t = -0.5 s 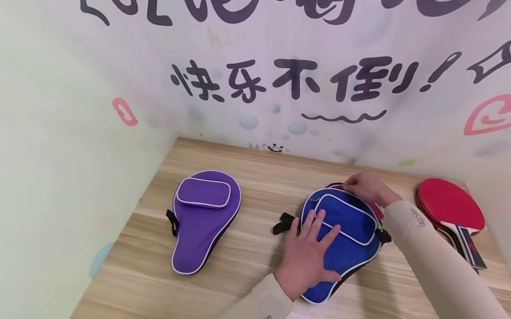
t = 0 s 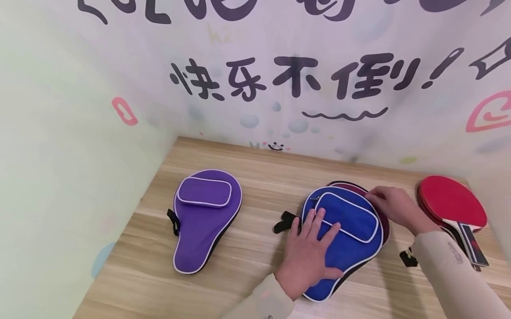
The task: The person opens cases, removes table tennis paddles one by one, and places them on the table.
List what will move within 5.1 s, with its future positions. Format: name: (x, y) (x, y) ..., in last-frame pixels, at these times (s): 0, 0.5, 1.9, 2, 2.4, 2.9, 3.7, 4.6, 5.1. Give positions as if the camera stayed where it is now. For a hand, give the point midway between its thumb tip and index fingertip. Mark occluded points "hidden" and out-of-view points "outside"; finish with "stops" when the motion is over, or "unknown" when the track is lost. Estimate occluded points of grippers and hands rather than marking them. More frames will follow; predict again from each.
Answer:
blue paddle case: (340, 237) (341, 238) (334, 230) (333, 229) (333, 229) (333, 228) (330, 223) (327, 216) (306, 220)
right hand: (364, 198) (385, 234) (321, 301) (313, 300) (297, 296) (314, 283) (371, 202) (359, 217) (357, 217)

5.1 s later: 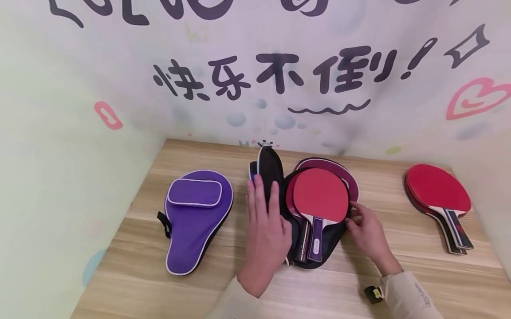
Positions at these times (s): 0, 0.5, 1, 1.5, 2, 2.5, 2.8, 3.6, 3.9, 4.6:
blue paddle case: (295, 215) (287, 214) stops
red paddle with purple handle: (320, 204) (320, 204) (320, 204) (320, 204) (321, 204) (328, 200) (336, 199) (454, 187) (450, 192) (442, 196)
left hand: (276, 199) (270, 210) (266, 219) (266, 220) unknown
right hand: (346, 209) (347, 210) (347, 210) (337, 222) (311, 242) (337, 237) (356, 225) (458, 218) (458, 219) unknown

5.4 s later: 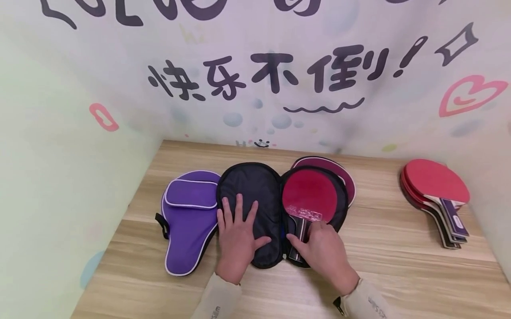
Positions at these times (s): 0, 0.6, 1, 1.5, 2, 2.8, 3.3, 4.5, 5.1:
blue paddle case: (282, 214) (281, 215) (281, 215) hidden hidden hidden (283, 216) (286, 213) (309, 209)
dark red paddle with black handle: (308, 204) (305, 201) (312, 200) (349, 185) (450, 182) (439, 188) stops
right hand: (299, 239) (317, 236) (332, 225) (366, 213) (459, 210) (450, 216) (437, 201) (347, 200) (347, 199)

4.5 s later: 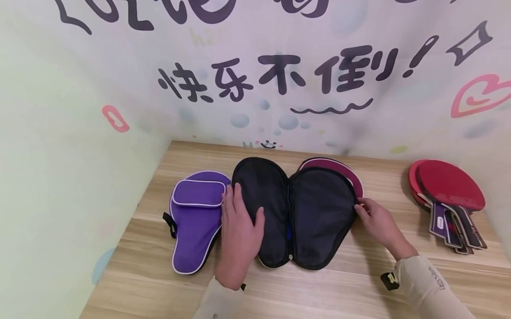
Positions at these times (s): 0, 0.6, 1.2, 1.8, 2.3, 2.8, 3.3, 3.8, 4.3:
blue paddle case: (292, 214) (315, 210) (317, 215) (308, 218) stops
purple paddle case: (199, 218) (199, 218) (199, 218) (199, 218) (199, 218) (198, 216) (199, 215) (217, 202) (297, 205)
left hand: (249, 195) (312, 224) (323, 241) (226, 201) (190, 227) (189, 236) (189, 237) (211, 228) (293, 242)
right hand: (354, 202) (354, 201) (359, 197) (359, 193) (307, 168) (241, 179) (224, 187) (240, 175) (326, 179)

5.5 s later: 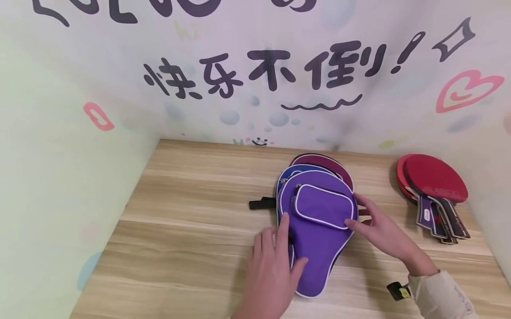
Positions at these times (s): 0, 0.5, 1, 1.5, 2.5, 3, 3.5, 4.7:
left hand: (298, 238) (323, 244) (323, 243) unknown
right hand: (347, 206) (307, 174) (288, 179) (287, 181) (318, 168) (330, 174) (357, 195) (318, 286)

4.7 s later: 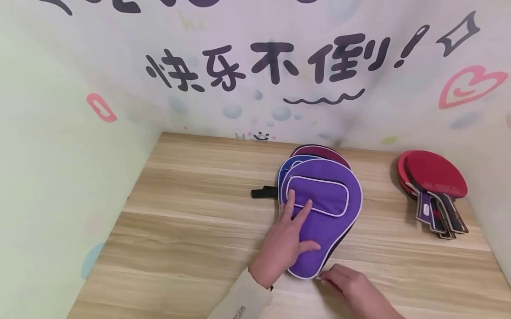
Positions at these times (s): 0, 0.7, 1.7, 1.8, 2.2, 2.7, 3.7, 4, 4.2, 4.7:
purple paddle case: (319, 213) (320, 213) (321, 212) (321, 212) (316, 209) (293, 215) hidden hidden hidden hidden
left hand: (314, 223) (314, 223) (324, 227) (323, 227) (308, 217) (258, 215) unknown
right hand: (318, 279) (300, 288) (347, 211) (347, 212) (346, 208) (347, 207) (352, 219) (326, 239) (319, 241) (329, 244)

